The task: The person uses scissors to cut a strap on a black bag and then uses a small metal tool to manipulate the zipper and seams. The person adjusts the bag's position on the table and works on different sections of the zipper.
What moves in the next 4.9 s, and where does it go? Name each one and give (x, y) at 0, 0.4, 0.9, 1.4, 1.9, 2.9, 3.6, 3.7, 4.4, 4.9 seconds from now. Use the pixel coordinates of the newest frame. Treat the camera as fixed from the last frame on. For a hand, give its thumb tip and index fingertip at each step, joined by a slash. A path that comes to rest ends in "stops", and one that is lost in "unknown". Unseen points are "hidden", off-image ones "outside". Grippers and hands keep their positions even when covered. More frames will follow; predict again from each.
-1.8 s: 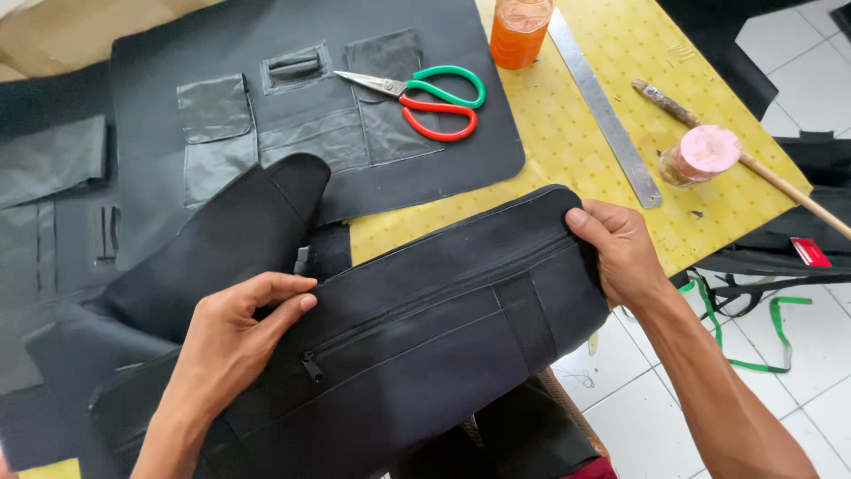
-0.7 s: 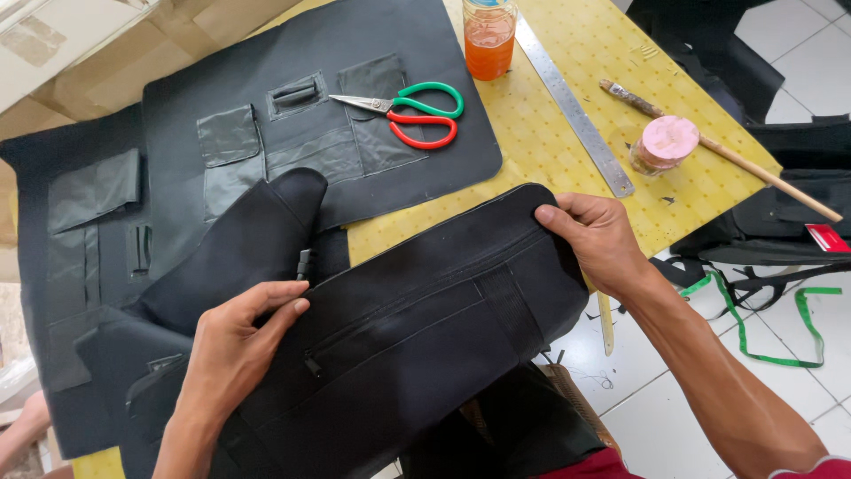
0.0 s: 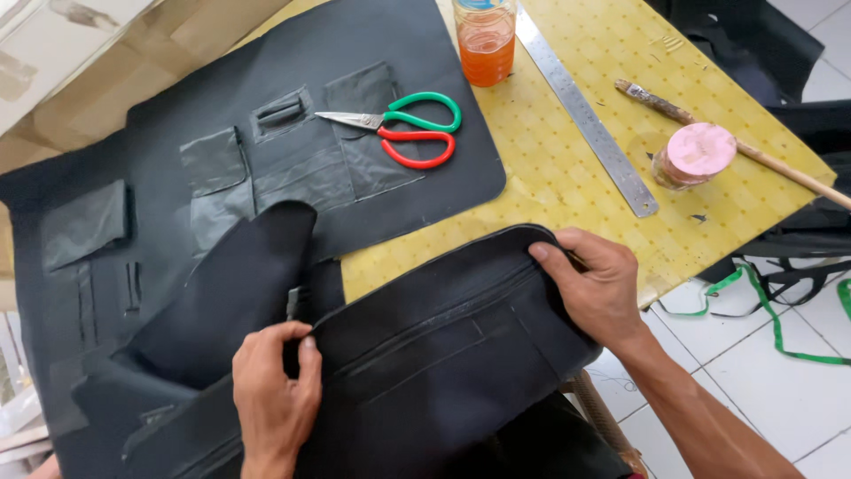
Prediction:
black zippered fabric bag: (379, 373) (395, 355) (419, 357) (415, 356) (416, 349) stops
thin brass pick tool: hidden hidden hidden (578, 237) (571, 253) (554, 233) (600, 269) (584, 264) (578, 254) (568, 250)
left hand: (307, 348)/(309, 339) (314, 335)/(313, 315) (500, 246)/(494, 230) (489, 237)/(491, 234) (490, 239)/(492, 236) (494, 237)/(495, 219) (494, 240)/(505, 216) (495, 239)/(506, 210) (496, 239)/(508, 214) (500, 241)/(510, 217)
right hand: (536, 253)/(546, 263) (531, 251)/(531, 253) (528, 244)/(523, 243) (539, 237)/(556, 209) (543, 242)/(555, 209) (528, 246)/(529, 241) (571, 245)/(570, 227) (566, 241)/(558, 222) (545, 244)/(542, 233) (541, 239)/(534, 227)

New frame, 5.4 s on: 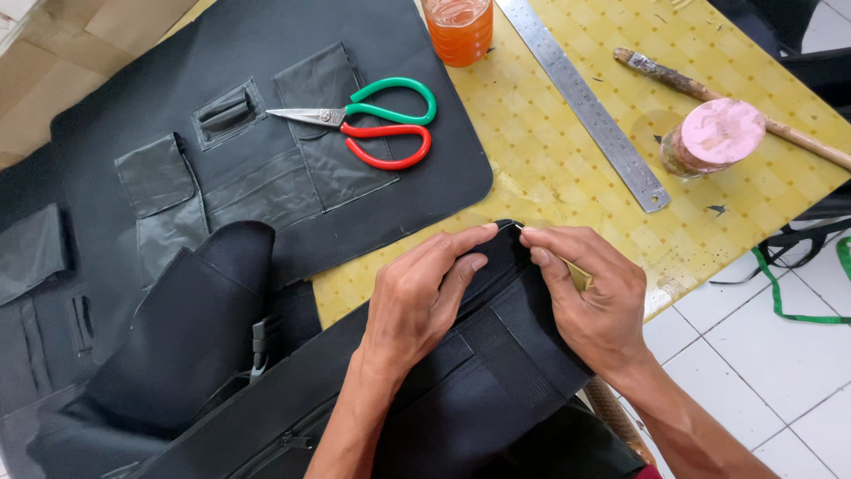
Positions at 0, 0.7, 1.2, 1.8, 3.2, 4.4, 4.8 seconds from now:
black zippered fabric bag: (406, 392) (405, 391) (409, 390) (414, 386) (433, 382) (427, 382) (423, 380)
thin brass pick tool: (572, 267) (584, 271) (591, 258) (589, 222) (555, 227) (543, 221) (561, 225)
left hand: (489, 263)/(500, 235) (488, 262)/(499, 232) (485, 260)/(502, 233) (479, 262)/(502, 257) (485, 242)/(514, 228) (489, 233)/(491, 240) (488, 231)/(491, 236)
right hand: (537, 252)/(524, 241) (549, 248)/(537, 235) (568, 240)/(556, 223) (571, 230)/(556, 218) (519, 244)/(526, 223) (516, 241)/(517, 220) (524, 248)/(525, 210)

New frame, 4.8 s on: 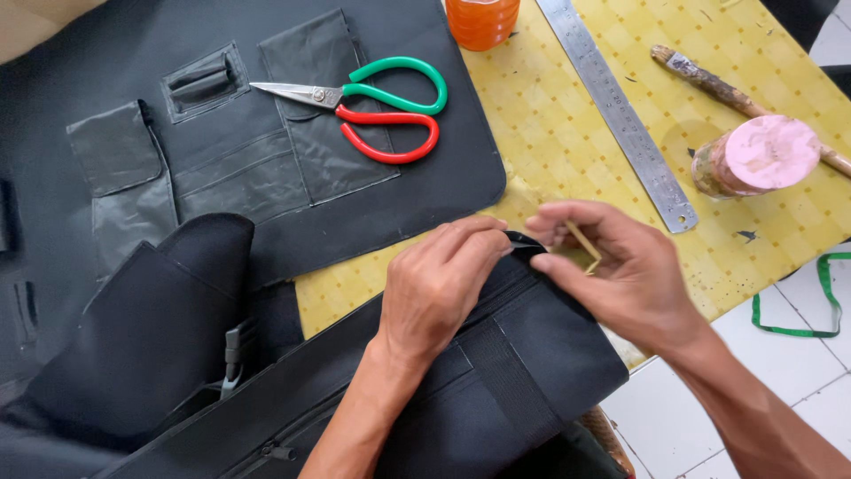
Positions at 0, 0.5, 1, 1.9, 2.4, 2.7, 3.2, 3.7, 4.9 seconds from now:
black zippered fabric bag: (419, 412) (440, 392) (446, 395) (451, 393) (453, 391) (456, 388) (456, 386) (458, 385) (345, 389)
thin brass pick tool: (582, 242) (576, 227) (571, 231) (571, 231) (571, 233) (604, 219) (607, 229) (584, 237) (606, 202)
left hand: (502, 246)/(505, 250) (490, 252)/(508, 257) (499, 257)/(510, 258) (505, 260)/(513, 259) (505, 261)/(511, 260) (505, 258)/(504, 264) (505, 263)/(521, 264) (507, 262)/(521, 266) (505, 235)/(528, 218)
right hand: (538, 264)/(543, 221) (558, 244)/(554, 237) (552, 248)/(544, 245) (553, 245)/(542, 245) (552, 248)/(544, 247) (588, 228)/(574, 226) (590, 237)/(566, 247) (568, 245)/(551, 260) (562, 216)/(574, 210)

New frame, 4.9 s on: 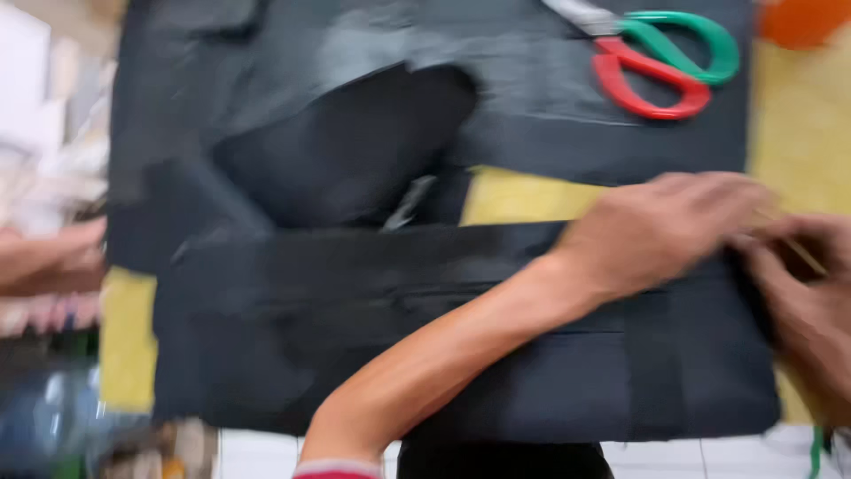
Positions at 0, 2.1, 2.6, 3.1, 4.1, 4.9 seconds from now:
black zippered fabric bag: (445, 293) (295, 423) (350, 364) (302, 397) (312, 356) (307, 360)
thin brass pick tool: (800, 250) hidden hidden hidden (191, 224) (210, 240)
left hand: (712, 220)/(764, 207) (138, 336)/(143, 333) (188, 279)/(179, 275) (176, 301)/(191, 310) (225, 278)/(225, 270) (222, 278)/(223, 299)

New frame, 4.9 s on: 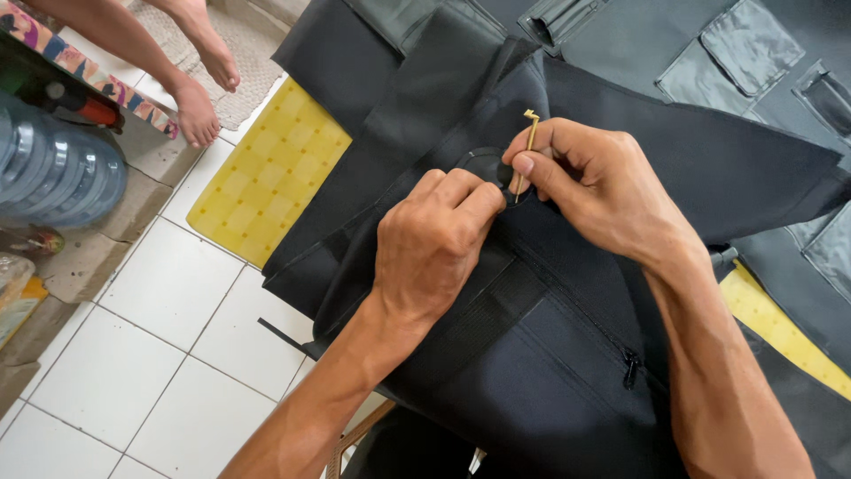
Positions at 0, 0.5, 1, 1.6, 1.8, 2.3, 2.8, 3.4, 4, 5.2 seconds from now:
black zippered fabric bag: (565, 353) (565, 349) (568, 351) (567, 351) (565, 348) (566, 342) (568, 342) (570, 344) (575, 345) (611, 398)
thin brass pick tool: (527, 153) (526, 153) (535, 135) (534, 135) (529, 147) (524, 152) (526, 152) (537, 144) (543, 127) (568, 211)
left hand: (491, 197)/(483, 220) (492, 200)/(487, 217) (495, 202)/(487, 196) (488, 197)/(494, 214) (495, 209)/(492, 223) (488, 196)/(489, 225) (477, 197)/(487, 227) (487, 201)/(491, 219) (494, 196)/(499, 200) (508, 218)/(506, 232)
right hand: (517, 165)/(521, 192) (517, 164)/(520, 192) (525, 148)/(528, 176) (522, 148)/(529, 177) (516, 159)/(514, 175) (514, 167)/(514, 180) (515, 164)/(517, 189) (526, 152)/(534, 179) (533, 137)/(537, 166) (566, 206)/(541, 216)

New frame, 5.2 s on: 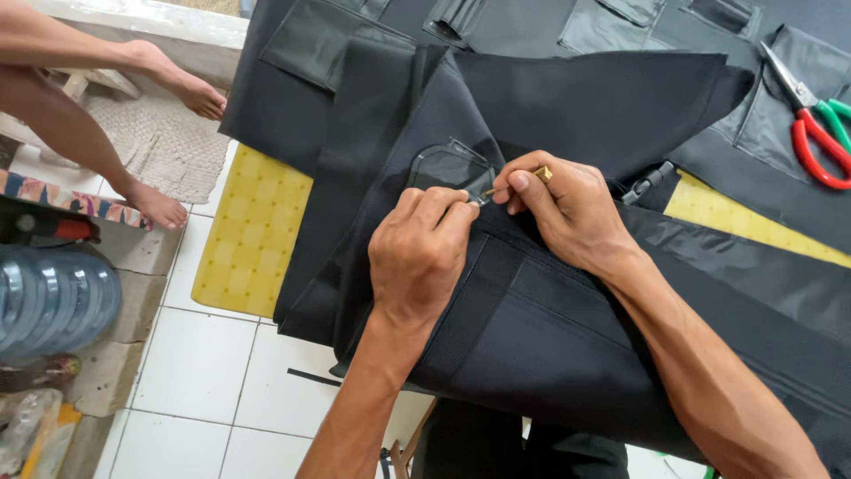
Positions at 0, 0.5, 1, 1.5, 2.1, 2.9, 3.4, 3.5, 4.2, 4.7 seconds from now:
black zippered fabric bag: (605, 326) (606, 324) (613, 324) (612, 325) (615, 324) (605, 324) (601, 319) (603, 320) (620, 326) (622, 339)
thin brass pick tool: (519, 182) (518, 183) (530, 181) (511, 187) (515, 187) (532, 190) (520, 190) (520, 190) (599, 162) outside
left hand: (471, 205)/(473, 217) (465, 203)/(473, 215) (468, 197)/(478, 190) (457, 192)/(467, 183) (461, 195)/(469, 185) (464, 206)/(475, 213) (471, 204)/(476, 216) (468, 204)/(476, 216) (472, 194)/(455, 190) (473, 199)/(458, 201)
right hand: (516, 179)/(499, 194) (515, 177)/(498, 196) (533, 178)/(512, 189) (512, 195)/(493, 190) (513, 194)/(490, 190) (534, 181)/(510, 199) (519, 181)/(502, 198) (518, 183)/(501, 199) (598, 168)/(570, 166) outside

